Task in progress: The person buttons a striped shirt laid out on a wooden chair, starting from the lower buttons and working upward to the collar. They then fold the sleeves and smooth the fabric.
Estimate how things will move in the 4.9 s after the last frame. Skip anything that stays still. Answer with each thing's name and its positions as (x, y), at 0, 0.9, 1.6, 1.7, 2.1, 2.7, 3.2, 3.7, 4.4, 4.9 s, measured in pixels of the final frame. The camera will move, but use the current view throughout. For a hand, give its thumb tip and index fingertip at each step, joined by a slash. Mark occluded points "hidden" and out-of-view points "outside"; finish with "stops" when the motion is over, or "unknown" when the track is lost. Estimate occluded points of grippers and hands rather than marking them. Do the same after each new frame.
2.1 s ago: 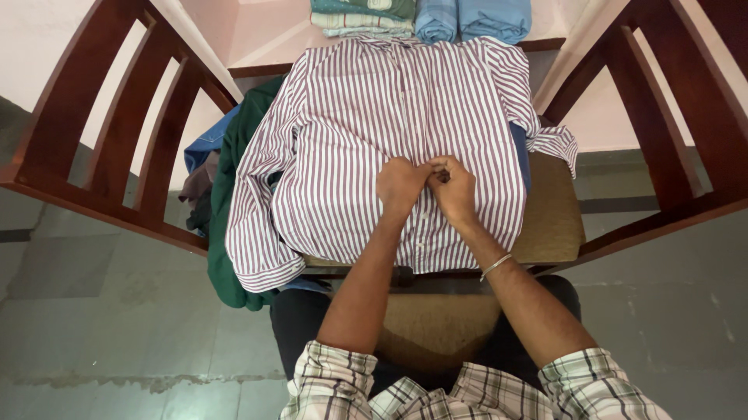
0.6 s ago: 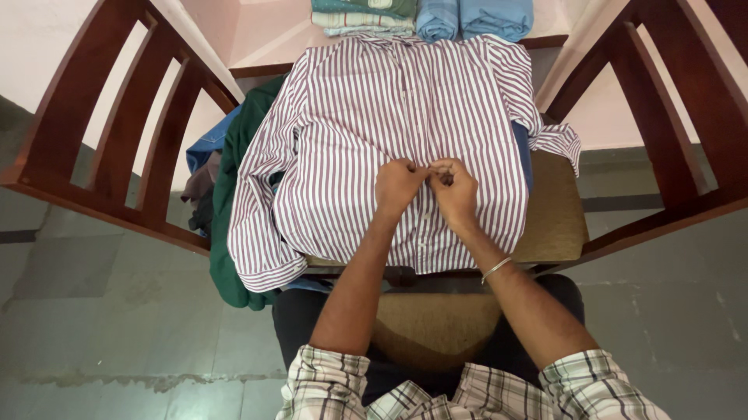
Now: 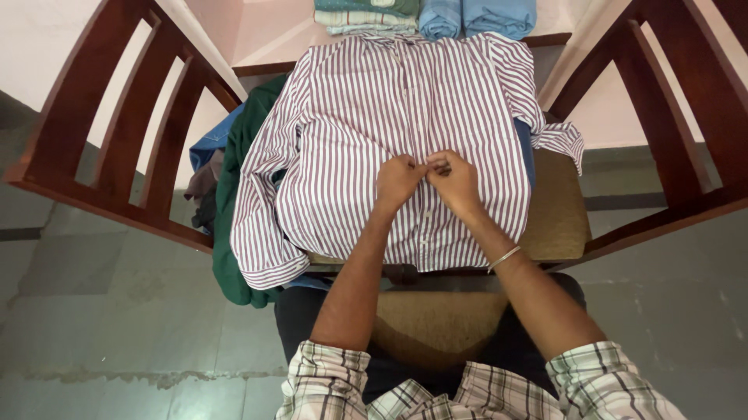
left hand: (426, 167)/(414, 173) (423, 161)/(418, 178) (423, 167)/(419, 176) (424, 167)/(420, 176) (428, 170)/(421, 175) (430, 178)/(420, 187) (430, 183)/(415, 188) (430, 184)/(418, 193) (416, 177)/(412, 179) (370, 178)/(340, 160)
right hand: (430, 171)/(430, 159) (428, 170)/(431, 155) (431, 171)/(432, 162) (429, 171)/(431, 163) (432, 171)/(431, 161) (435, 178)/(433, 173) (434, 186)/(433, 177) (435, 184)/(432, 177) (437, 184)/(435, 181) (453, 168)/(472, 141)

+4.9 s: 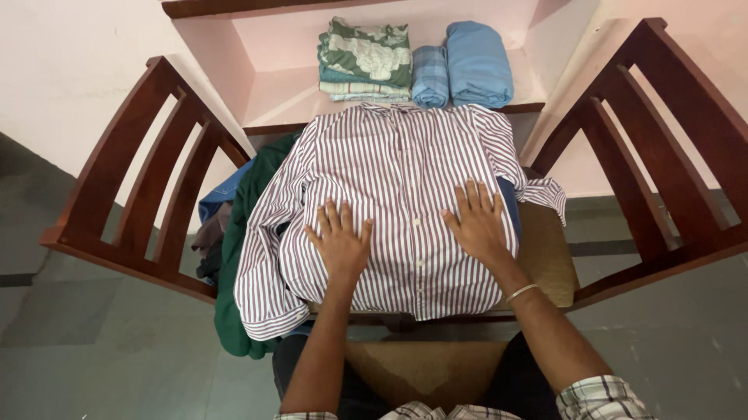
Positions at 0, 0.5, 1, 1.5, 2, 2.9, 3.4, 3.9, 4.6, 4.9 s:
maroon and white striped shirt: (399, 196) (402, 216) stops
left hand: (368, 220)/(340, 203) (364, 255)/(334, 239) (387, 227)/(386, 223) (412, 210)/(412, 207) (414, 220)/(408, 214) (421, 214)/(415, 211) (417, 214)/(418, 217) (417, 216)/(418, 219) (417, 213)/(415, 220) (421, 210)/(419, 220)
right hand: (444, 210)/(460, 186) (452, 243)/(468, 216) (426, 219)/(430, 210) (431, 217)/(436, 214) (436, 214)/(439, 205) (430, 212)/(430, 206) (429, 216)/(433, 206) (430, 218)/(434, 207) (430, 216)/(426, 208) (426, 215)/(425, 207)

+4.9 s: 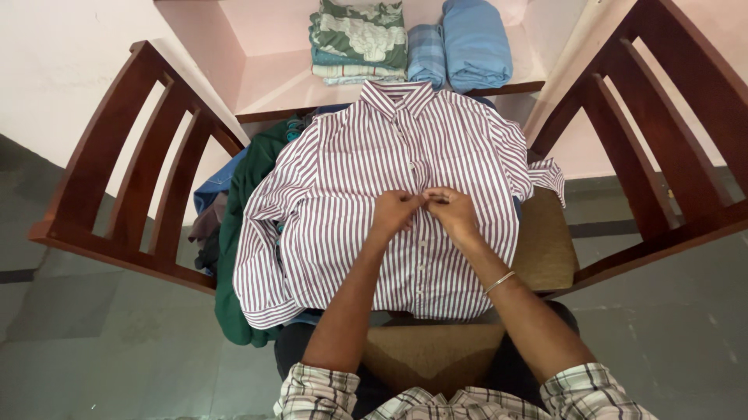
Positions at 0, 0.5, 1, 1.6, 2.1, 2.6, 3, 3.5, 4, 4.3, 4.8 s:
maroon and white striped shirt: (403, 205) (401, 205) (402, 205) (402, 207) (403, 205) (401, 206) (402, 206) (405, 205) (404, 208) (401, 213) (399, 224)
left hand: (418, 197)/(416, 207) (415, 197)/(413, 206) (416, 198)/(409, 203) (422, 195)/(409, 206) (421, 199)/(415, 207) (423, 200)/(409, 211) (418, 200)/(413, 207) (419, 195)/(411, 207) (356, 193)/(332, 174) (353, 207)/(327, 188) (306, 243)/(287, 233)
right hand: (424, 202)/(422, 193) (423, 203)/(421, 195) (422, 202)/(424, 192) (425, 205)/(427, 186) (429, 201)/(427, 188) (424, 205)/(422, 191) (427, 201)/(424, 189) (427, 202)/(422, 195) (465, 174)/(473, 160) (450, 189)/(474, 164) (451, 206)/(473, 183)

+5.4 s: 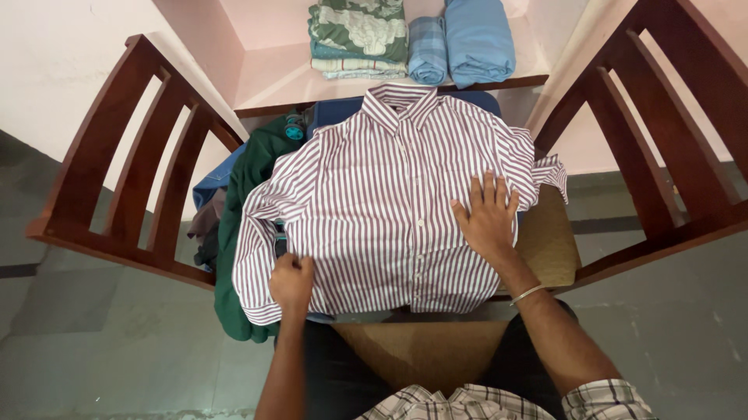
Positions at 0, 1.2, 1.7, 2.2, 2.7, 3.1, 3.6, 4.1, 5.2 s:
left hand: (304, 258)/(297, 265) (401, 188)/(396, 169) (410, 190)/(404, 189) (412, 189)/(410, 186) (413, 189)/(412, 186) (411, 186)/(408, 183) (413, 187)/(413, 189) (411, 189)/(410, 190) (417, 183)/(406, 187)
right hand: (456, 202)/(478, 179) (416, 188)/(421, 177) (426, 185)/(423, 181) (423, 188)/(420, 183) (422, 187)/(420, 182) (425, 186)/(419, 179) (420, 192)/(418, 180) (421, 191)/(419, 178) (417, 191)/(423, 171)

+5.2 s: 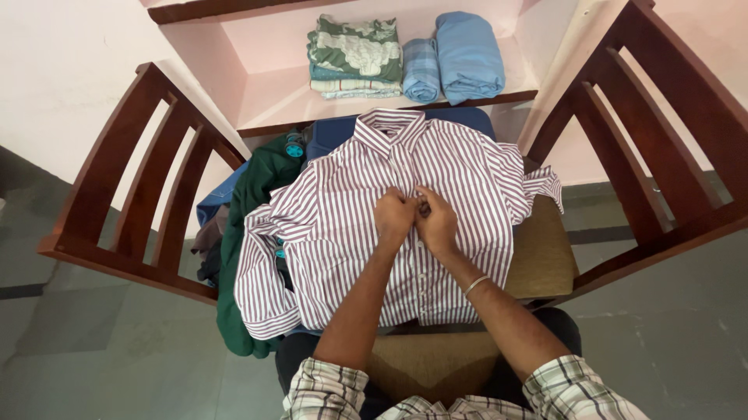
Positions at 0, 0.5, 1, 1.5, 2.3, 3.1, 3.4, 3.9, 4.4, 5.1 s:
maroon and white striped shirt: (403, 244) (403, 244) (401, 244) (401, 244) (404, 241) (405, 251) (405, 257) (400, 265) (397, 260) (399, 253)
left hand: (414, 198)/(402, 203) (413, 203)/(398, 191) (413, 202)/(396, 190) (408, 202)/(402, 192) (383, 190)/(376, 184) (373, 215)/(341, 191) (376, 225)/(342, 202) (374, 223)/(348, 205) (394, 202)/(381, 181) (394, 185)/(379, 165)
right hand: (413, 206)/(419, 187) (417, 203)/(420, 187) (417, 205)/(414, 192) (414, 202)/(414, 191) (425, 190)/(422, 183) (445, 191)/(460, 168) (450, 204)/(467, 180) (446, 217)/(464, 189) (407, 208)/(419, 182) (407, 192)/(416, 168)

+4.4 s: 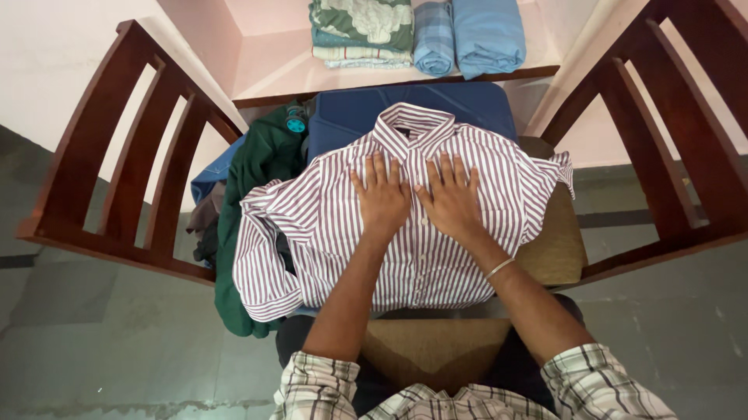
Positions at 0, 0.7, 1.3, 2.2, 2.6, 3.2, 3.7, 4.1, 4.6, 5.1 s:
left hand: (404, 182)/(392, 160) (405, 165)/(390, 143) (406, 157)/(390, 135) (406, 170)/(390, 147) (404, 174)/(389, 151) (407, 178)/(389, 156) (406, 177)/(388, 156) (407, 178)/(389, 156) (406, 177)/(389, 157) (415, 177)/(409, 178)
right hand: (418, 189)/(431, 162) (418, 172)/(428, 148) (417, 162)/(427, 138) (418, 179)/(428, 153) (420, 175)/(432, 155) (415, 170)/(420, 167) (427, 173)/(428, 162) (431, 171)/(429, 171) (433, 172)/(434, 171) (431, 170)/(428, 169)

